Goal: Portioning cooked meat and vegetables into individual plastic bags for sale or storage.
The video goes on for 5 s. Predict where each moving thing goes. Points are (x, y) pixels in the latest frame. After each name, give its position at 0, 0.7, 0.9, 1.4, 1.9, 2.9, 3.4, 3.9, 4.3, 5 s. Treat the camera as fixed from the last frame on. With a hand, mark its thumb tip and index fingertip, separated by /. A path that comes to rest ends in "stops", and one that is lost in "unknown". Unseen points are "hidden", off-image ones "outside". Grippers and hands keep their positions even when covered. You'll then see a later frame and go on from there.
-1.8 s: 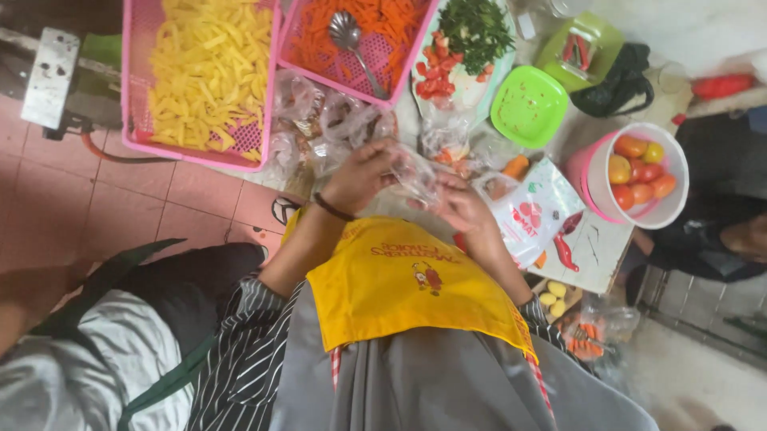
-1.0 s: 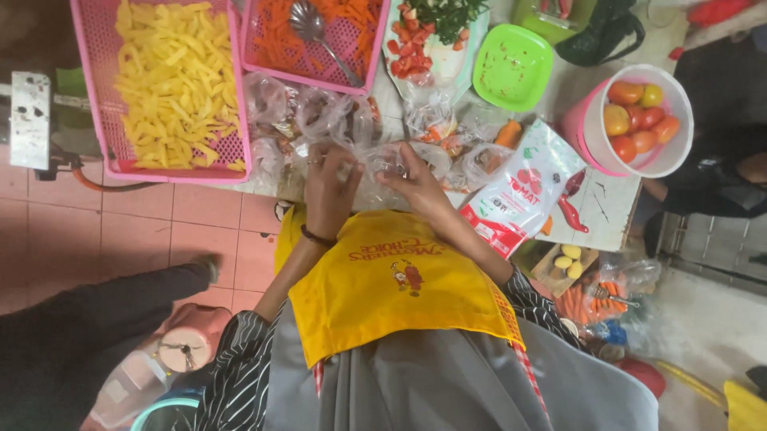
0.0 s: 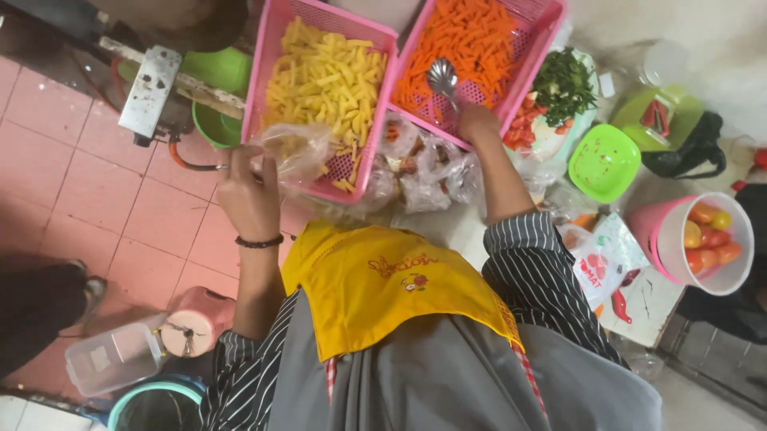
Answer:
clear plastic bag: (295, 153) (219, 144) (225, 131) (267, 132) (265, 137) (288, 144) (321, 148) (236, 157) (236, 169) (327, 148)
metal serving spoon: (447, 86) (362, 174) (333, 185) (344, 186) (348, 178) (356, 171) (328, 134) (322, 167) (322, 158) (485, 117)
spoonful of potato strips: hidden hidden hidden (329, 174) (338, 169) (350, 163) (320, 151) (249, 156) (246, 167) (327, 150)
left hand: (267, 162)/(264, 154) (201, 167)/(185, 134) (219, 155)/(197, 123) (260, 154)/(237, 130) (251, 159)/(238, 128) (267, 160)/(265, 125) (304, 167)/(304, 122) (225, 185)/(201, 138) (224, 194)/(199, 151) (305, 169)/(309, 123)
right hand: (462, 119)/(460, 114) (400, 189)/(395, 179) (370, 202)/(365, 195) (372, 202)/(368, 194) (383, 202)/(380, 196) (396, 202)/(393, 194) (394, 185)/(381, 178) (363, 180)/(355, 176) (369, 176)/(361, 168) (506, 148)/(499, 141)

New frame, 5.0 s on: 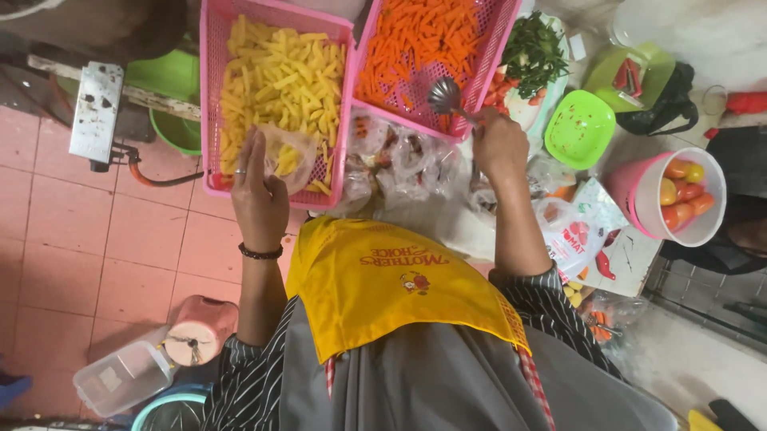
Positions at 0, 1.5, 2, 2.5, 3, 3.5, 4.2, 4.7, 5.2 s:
clear plastic bag: (286, 157) (306, 150) (305, 149) (310, 154) (310, 156) (308, 155) stops
metal serving spoon: (452, 103) (364, 140) (323, 143) (388, 95) (407, 96) (357, 143) (472, 127) (522, 120) (520, 111)
spoonful of carrot strips: hidden (342, 129) (305, 150) stops
left hand: (266, 182)/(262, 134) (295, 173)/(284, 129) (294, 175)/(282, 129) (297, 178)/(286, 136) (297, 180)/(286, 134) (297, 176)/(285, 131) (293, 179)/(277, 131) stops
right hand: (479, 130)/(470, 123) (409, 159)/(400, 158) (380, 177)/(352, 159) (417, 114)/(408, 108) (434, 123)/(426, 116) (404, 165)/(390, 155) (549, 152)/(545, 149) (534, 153)/(531, 145) (541, 149)/(536, 140)

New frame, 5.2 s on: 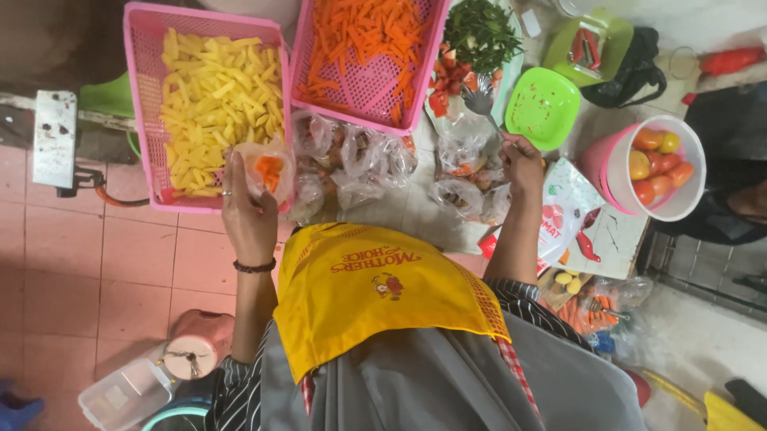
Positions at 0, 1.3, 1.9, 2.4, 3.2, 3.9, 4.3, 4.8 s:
clear plastic bag: (266, 170) (276, 202) (181, 262) (104, 306) (29, 400) outside outside outside
metal tongs: hidden hidden outside outside (2, 221) outside outside outside
spoonful of carrot strips: (268, 170) (272, 204) (169, 270) (95, 316) (25, 410) outside outside outside
left hand: (259, 196)/(234, 155) (263, 221)/(259, 200) (171, 285)/(146, 250) (103, 329)/(78, 297) (38, 425)/outside outside outside outside
right hand: (509, 142)/(503, 134) (498, 156)/(501, 143) (391, 149)/(385, 128) (92, 177)/(40, 151) (76, 175)/(77, 164) (42, 172)/(28, 153) (62, 159)/(63, 151) (63, 155)/(71, 139)

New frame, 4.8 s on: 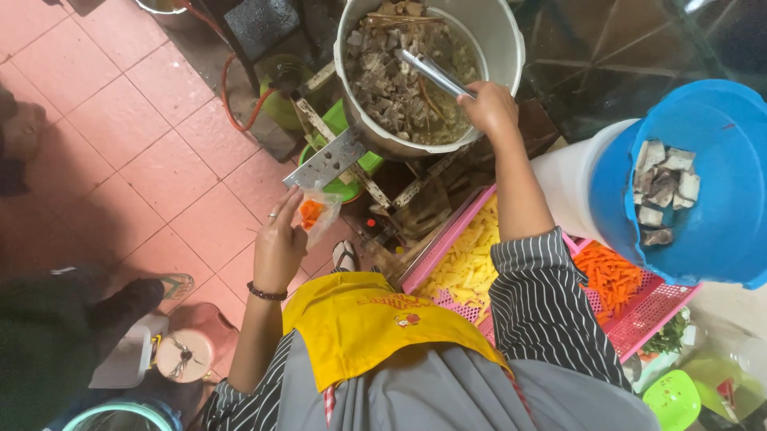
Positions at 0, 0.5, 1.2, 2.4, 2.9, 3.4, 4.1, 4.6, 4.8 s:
clear plastic bag: (316, 213) (321, 210) (319, 186) (325, 217) (315, 211) (315, 200) (303, 206) (304, 214) (305, 215)
metal tongs: (436, 75) (429, 92) (375, 180) (442, 112) (451, 103) (355, 204) (456, 116) (489, 83) (487, 78)
spoonful of carrot strips: (310, 213) (314, 209) (315, 184) hidden hidden hidden hidden hidden hidden
chunk of cooked meat: hidden (403, 62) (333, 168) (321, 220) hidden hidden hidden hidden hidden
chunk of cooked meat: hidden hidden hidden hidden (408, 92) (320, 201) hidden hidden hidden
left hand: (295, 233)/(301, 198) (301, 229)/(308, 191) (303, 194)/(312, 148) (307, 234)/(313, 193) (298, 230)/(304, 189) (298, 223)/(308, 171) (285, 230)/(292, 183) (282, 236)/(291, 189) (283, 237)/(291, 190)
right hand: (462, 101)/(466, 94) (455, 110)/(455, 103) (424, 182)/(415, 167) (472, 117)/(467, 114) (486, 118)/(484, 105) (413, 198)/(405, 188) (503, 154)/(506, 128) (518, 73)/(522, 75) (501, 65)/(506, 66)

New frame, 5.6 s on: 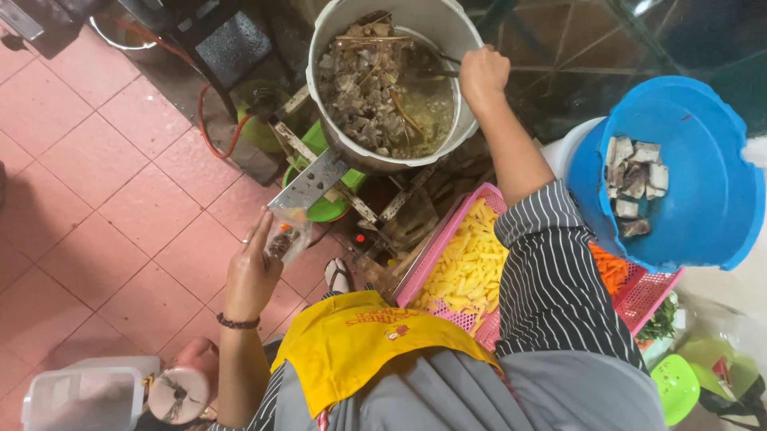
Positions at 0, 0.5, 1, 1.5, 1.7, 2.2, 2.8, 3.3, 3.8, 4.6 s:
metal tongs: (443, 65) (450, 67) (447, 59) (441, 66) (443, 71) (454, 61) (457, 49) (452, 66) (456, 57) (461, 90)
left hand: (267, 262)/(270, 212) (266, 266)/(265, 217) (271, 263)/(269, 215) (269, 266)/(266, 219) (266, 268)/(262, 219) (268, 261)/(264, 213) (266, 261)/(260, 217) (261, 267)/(256, 218) (258, 268)/(252, 219) (264, 266)/(261, 218)
right hand: (476, 65)/(480, 66) (476, 75)/(478, 75) (481, 74)/(482, 72) (458, 74)/(466, 75) (472, 70)/(476, 72) (489, 83)/(491, 80) (486, 70)/(495, 62) (481, 59)/(484, 57) (493, 68)/(492, 64) (491, 91)/(498, 81)

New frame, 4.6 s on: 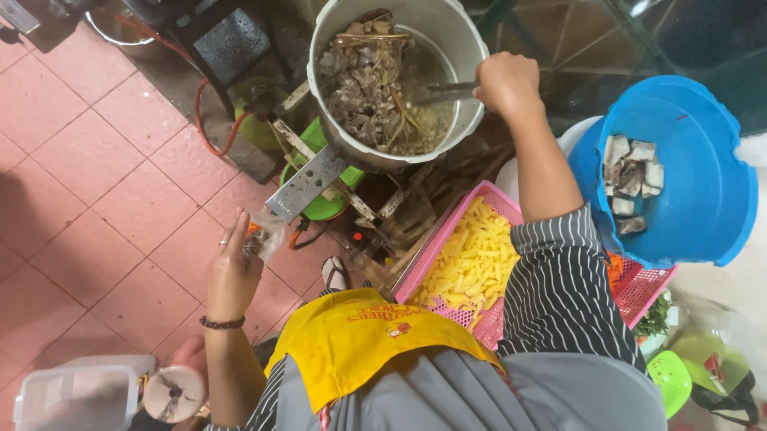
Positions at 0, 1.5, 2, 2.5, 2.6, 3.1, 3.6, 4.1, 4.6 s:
clear plastic bag: (262, 237) (263, 239) (256, 239) (267, 228) (268, 228) (261, 211) (254, 208) (255, 172) (295, 159)
metal tongs: (449, 91) (441, 77) (443, 67) (386, 81) (382, 81) (382, 92) (390, 84) (350, 101) hidden
chunk of cooked meat: hidden hidden (409, 61) (347, 57) (349, 67) hidden hidden hidden hidden
left hand: (248, 264)/(246, 215) (248, 264)/(242, 218) (244, 264)/(236, 216) (252, 258)/(249, 206) (253, 257)/(249, 206) (241, 249)/(244, 191) (244, 235)/(234, 169) (193, 178)/(191, 132) (241, 166)/(234, 114)
right hand: (479, 93)/(485, 83) (461, 82)/(471, 81) (479, 81)/(477, 79) (423, 99)/(423, 99) (419, 99)/(422, 94) (420, 108)/(422, 96) (384, 129)/(384, 127) (325, 173)/(324, 157) (353, 147)/(331, 144)

